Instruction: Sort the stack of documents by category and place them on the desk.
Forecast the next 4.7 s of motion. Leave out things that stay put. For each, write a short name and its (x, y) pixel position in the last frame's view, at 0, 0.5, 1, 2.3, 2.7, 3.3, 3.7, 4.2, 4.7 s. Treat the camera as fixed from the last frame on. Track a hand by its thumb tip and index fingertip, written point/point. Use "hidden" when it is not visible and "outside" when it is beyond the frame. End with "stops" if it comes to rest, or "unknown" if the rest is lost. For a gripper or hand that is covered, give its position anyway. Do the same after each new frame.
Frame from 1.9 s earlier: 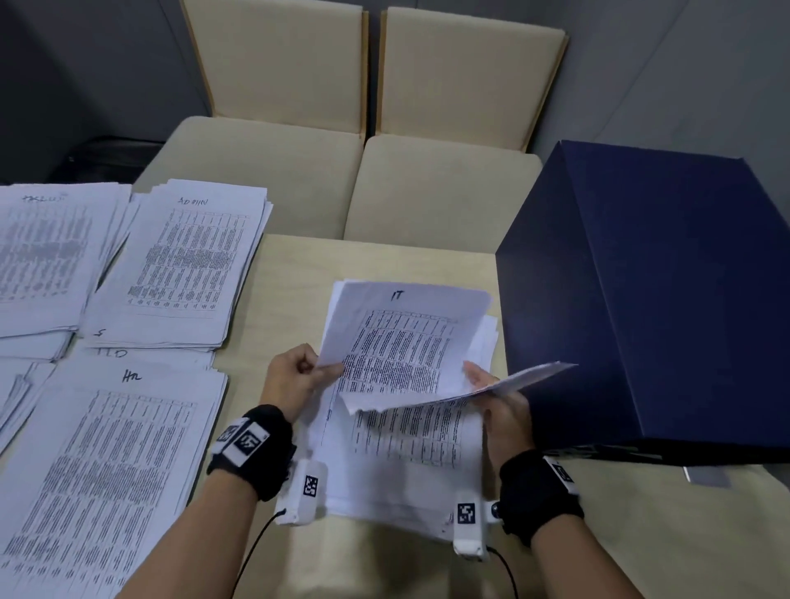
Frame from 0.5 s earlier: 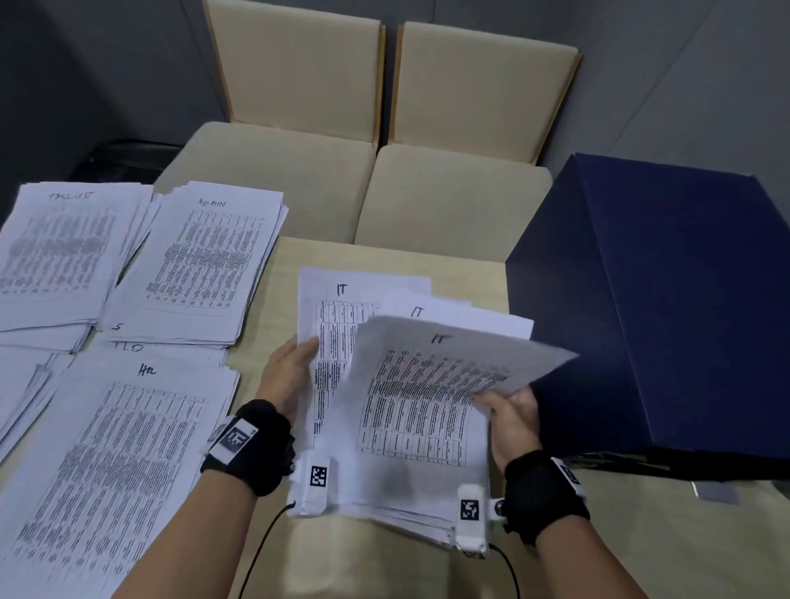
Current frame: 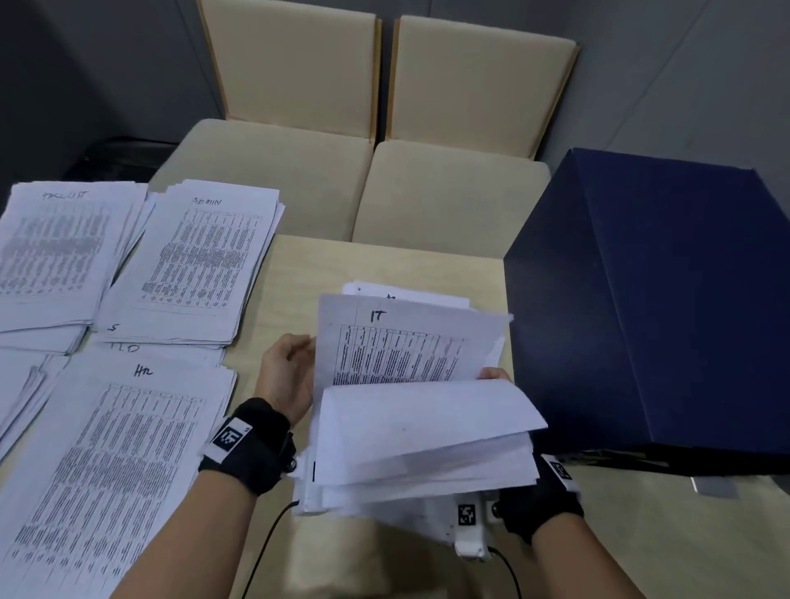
bunch of printed sheets marked IT: (417, 408) (429, 414) (424, 287) hidden hidden outside stops
bunch of HR sheets with a red 15: (413, 296) (413, 296) (413, 296) (413, 296) (413, 296) (413, 296) (413, 296) (379, 408) (333, 446)
left hand: (313, 339)/(334, 340) (338, 379)/(349, 360) (373, 294)/(366, 276) unknown
right hand: (463, 379)/(460, 388) (498, 409)/(491, 408) (475, 306)/(490, 283) unknown

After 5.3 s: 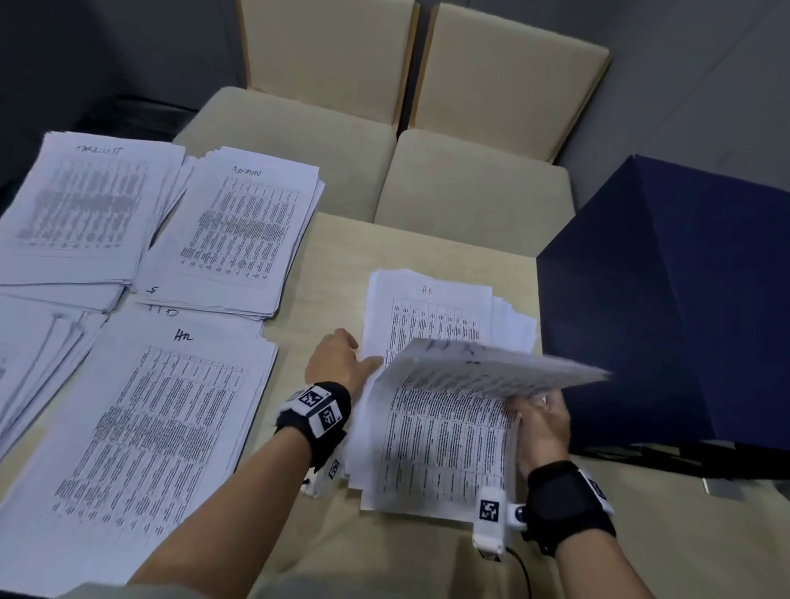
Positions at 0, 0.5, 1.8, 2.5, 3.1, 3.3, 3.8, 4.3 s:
bunch of HR sheets with a red 15: (442, 420) (436, 412) (438, 413) (451, 389) (440, 393) (440, 400) (446, 409) (444, 409)
left hand: (376, 356)/(356, 351) (373, 350)/(345, 354) (365, 342)/(350, 336) (395, 353)/(383, 335) (366, 343)/(366, 330) (361, 348)/(378, 343) (370, 343)/(364, 332) (362, 362)/(374, 354)
right hand: (508, 402)/(520, 383) (493, 393)/(495, 388) (494, 392)/(495, 384) (511, 389)/(525, 388) (505, 392)/(516, 387) (498, 389)/(489, 374) (507, 391)/(509, 381) (505, 390)/(508, 378)

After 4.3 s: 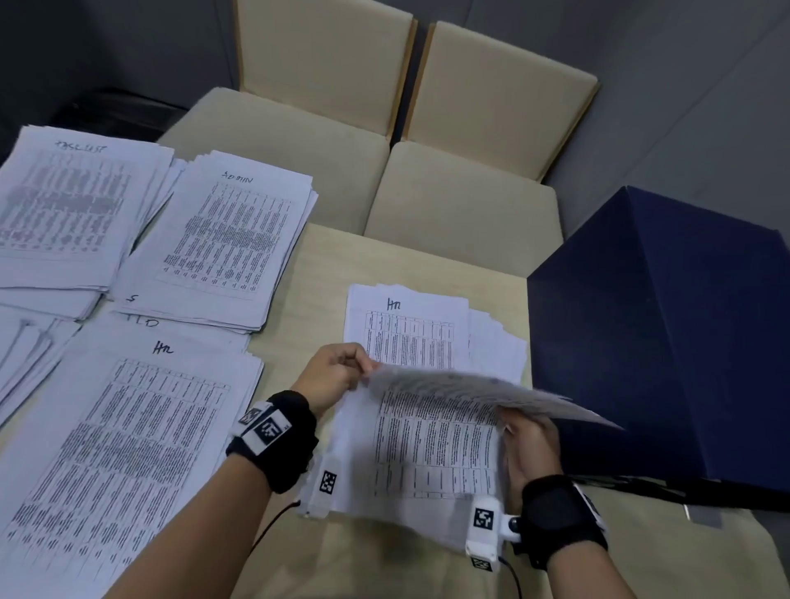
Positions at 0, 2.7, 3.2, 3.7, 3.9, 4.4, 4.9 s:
bunch of HR sheets with a red 15: (434, 432) (454, 426) (465, 394) (483, 340) (486, 331) (435, 317) (141, 463)
left hand: (352, 382)/(365, 374) (361, 374)/(380, 375) (394, 367)/(402, 356) (452, 319)/(413, 291) (458, 321)/(418, 290) (343, 325)/(352, 322) (32, 473)/(28, 464)

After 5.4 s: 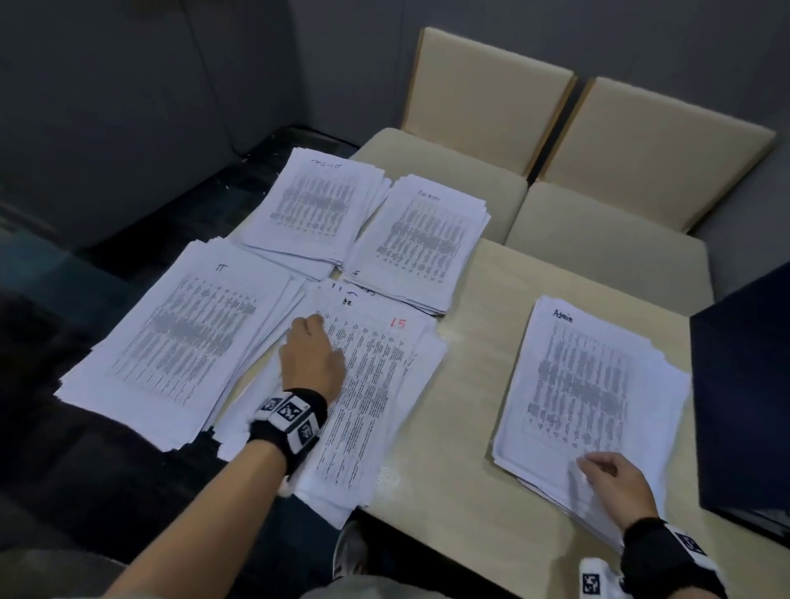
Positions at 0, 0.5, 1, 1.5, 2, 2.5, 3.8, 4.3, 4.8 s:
bunch of HR sheets with a red 15: (352, 395) (338, 380) stops
bunch of printed sheets marked Admin: (583, 398) (583, 398) (590, 397) (621, 403) (603, 407) (589, 395) (605, 430) (606, 395) (606, 405)
left hand: (338, 351)/(318, 323) (539, 371)/(515, 350) (542, 358)/(529, 363) (531, 339)/(508, 355) (542, 361)/(548, 352) (512, 344)/(526, 338) (535, 338)/(507, 354) (554, 356)/(532, 350) (515, 347)/(536, 336)
right hand: (577, 464)/(582, 464) (645, 434)/(654, 432) (634, 392)/(643, 409) (679, 429)/(677, 418) (651, 405)/(651, 397) (661, 409)/(666, 410) (652, 406)/(641, 394) (665, 407)/(663, 395) (661, 417)/(667, 404)

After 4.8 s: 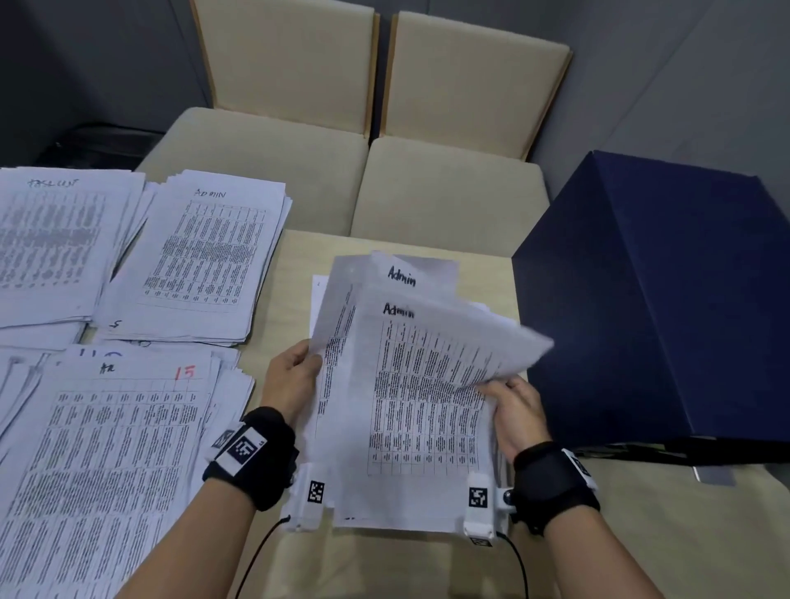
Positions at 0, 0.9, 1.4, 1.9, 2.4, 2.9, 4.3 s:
bunch of printed sheets marked Admin: (422, 398) (413, 421) (425, 411) (432, 419) (425, 395) (427, 425) (419, 307)
left hand: (320, 362)/(338, 343) (313, 350)/(305, 356) (327, 373)/(345, 377) (337, 358)/(324, 382) (338, 374)/(352, 373) (333, 364)/(323, 388) (342, 351)/(343, 338)
right hand: (479, 388)/(479, 375) (471, 390)/(477, 372) (472, 361)/(469, 367) (483, 380)/(483, 365) (490, 379)/(484, 365) (481, 388)/(485, 373) (463, 353)/(463, 340)

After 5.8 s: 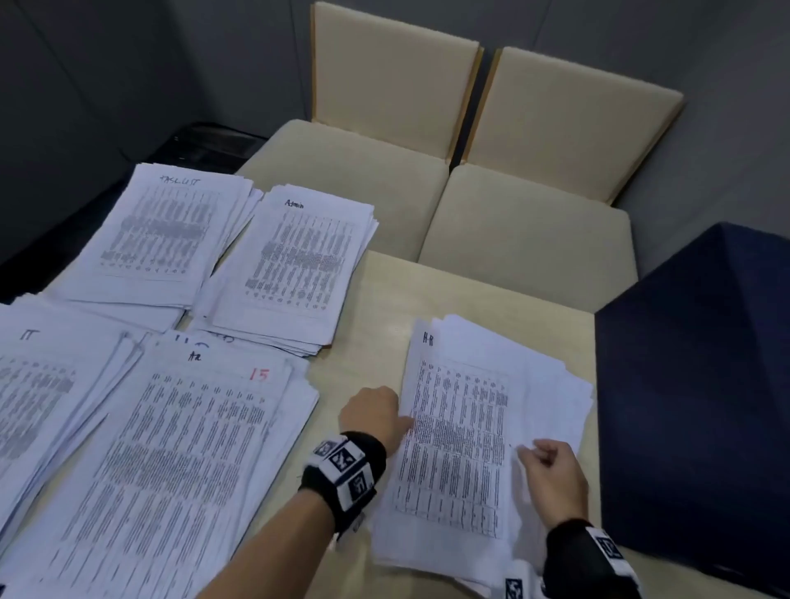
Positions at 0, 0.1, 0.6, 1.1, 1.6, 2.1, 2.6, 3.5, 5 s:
bunch of printed sheets marked HR: (451, 445) (450, 449) (467, 478) (466, 480) (468, 485) (471, 481) (481, 487) (478, 495) (482, 472)
left hand: (413, 412)/(387, 419) (408, 411)/(389, 425) (400, 424)/(425, 409) (386, 410)/(383, 417) (398, 425)/(395, 418) (398, 410)/(380, 411) (395, 434)/(429, 435) (402, 412)/(407, 407) (386, 396)/(402, 397)
right hand: (523, 446)/(534, 443) (528, 450)/(538, 446) (538, 459)/(541, 455) (550, 456)/(551, 455) (542, 465)/(540, 465) (544, 449)/(544, 443) (550, 456)/(553, 454) (551, 463)/(548, 455) (557, 461)/(554, 452)

